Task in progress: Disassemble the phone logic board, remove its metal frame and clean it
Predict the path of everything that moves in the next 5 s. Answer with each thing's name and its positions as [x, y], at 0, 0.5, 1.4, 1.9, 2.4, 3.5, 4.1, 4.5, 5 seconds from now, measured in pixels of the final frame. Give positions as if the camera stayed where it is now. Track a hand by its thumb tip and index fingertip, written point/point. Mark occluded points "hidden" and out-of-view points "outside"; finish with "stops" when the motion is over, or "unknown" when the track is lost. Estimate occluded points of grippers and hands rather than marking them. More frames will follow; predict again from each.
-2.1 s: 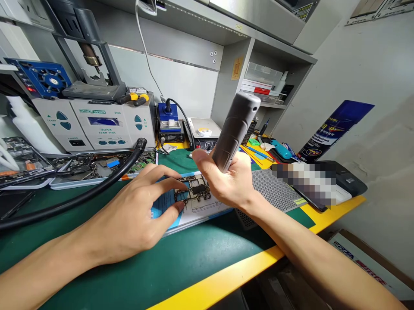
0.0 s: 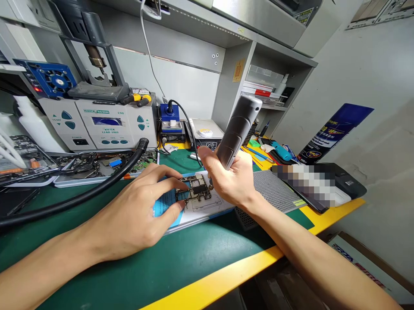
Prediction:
gray rotary grinding pen: [234, 137] [234, 137] [230, 135] [227, 134] [227, 133] [225, 134] [224, 134] [215, 128] [225, 129]
right hand: [199, 151]/[223, 173] [201, 146]/[222, 170] [197, 144]/[221, 166] [195, 145]/[219, 166] [196, 144]/[220, 165] [195, 145]/[219, 165] [193, 146]/[199, 161] [188, 138]/[205, 158] [194, 141]/[213, 163]

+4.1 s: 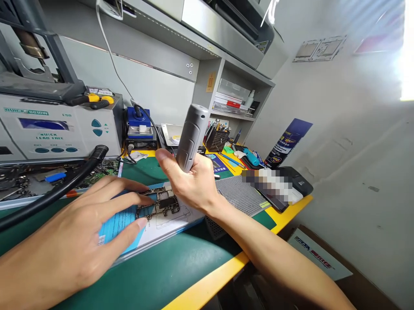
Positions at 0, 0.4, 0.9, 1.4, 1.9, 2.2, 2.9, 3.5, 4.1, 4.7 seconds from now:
gray rotary grinding pen: [189, 144] [178, 138] [189, 140] [184, 141] [182, 142] [181, 142] [182, 141] [181, 142] [181, 143] [184, 144]
right hand: [154, 158]/[162, 173] [146, 149]/[168, 170] [155, 152]/[178, 174] [151, 154]/[179, 175] [148, 157]/[177, 177] [148, 159]/[176, 178] [147, 159]/[178, 179] stops

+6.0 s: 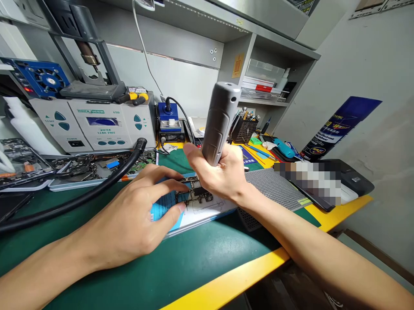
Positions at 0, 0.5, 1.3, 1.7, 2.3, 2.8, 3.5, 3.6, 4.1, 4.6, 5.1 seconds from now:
gray rotary grinding pen: [217, 130] [217, 130] [224, 128] [228, 127] [230, 128] [231, 130] [223, 130] [225, 130] [224, 130] [229, 131] [228, 132]
right hand: [188, 151]/[217, 168] [188, 150]/[212, 167] [193, 144]/[218, 163] [196, 142]/[220, 162] [198, 140]/[219, 161] [206, 129]/[221, 156] [201, 130]/[214, 157] [201, 130]/[215, 157] [200, 131]/[215, 159] [199, 134]/[219, 161] [196, 141]/[220, 163]

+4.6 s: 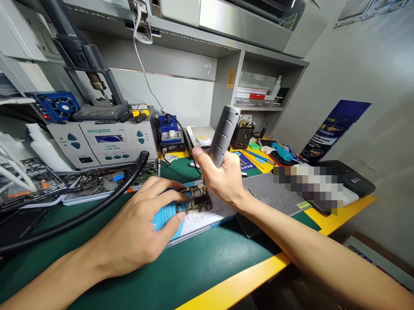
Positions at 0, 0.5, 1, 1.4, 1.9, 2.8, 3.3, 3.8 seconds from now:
gray rotary grinding pen: [220, 143] [219, 144] [219, 143] [207, 145] [201, 146] stops
right hand: [193, 148]/[213, 171] [191, 154]/[214, 173] [186, 153]/[210, 174] [178, 154]/[204, 175] [172, 157]/[198, 179] [168, 160]/[194, 178] stops

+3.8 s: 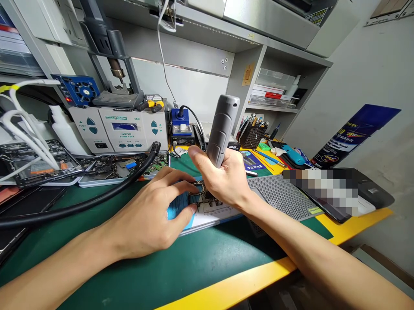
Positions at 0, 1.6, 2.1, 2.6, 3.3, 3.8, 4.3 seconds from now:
gray rotary grinding pen: [219, 137] hidden hidden [372, 211] [259, 144] [260, 136] [270, 125]
phone logic board with metal frame: [205, 196] [203, 191] [204, 193] [206, 196] [201, 190] [205, 190] [199, 189]
left hand: [193, 206]/[199, 198] [182, 208]/[198, 189] unknown

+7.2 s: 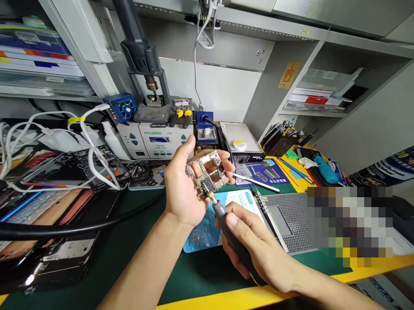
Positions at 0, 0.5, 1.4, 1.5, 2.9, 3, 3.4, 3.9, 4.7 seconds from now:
gray rotary grinding pen: [237, 241] [236, 237] [231, 235] stops
phone logic board with metal frame: [207, 175] [208, 177] [211, 179] [211, 180] [210, 179] [211, 179] [212, 180] [214, 182] [214, 183]
left hand: [193, 135]/[224, 153] [195, 140]/[224, 155] [192, 152]/[233, 166] [194, 153]/[232, 168] [201, 150]/[232, 158] [201, 149]/[232, 158] [204, 150]/[237, 163] [206, 150]/[239, 163] [206, 155]/[235, 167]

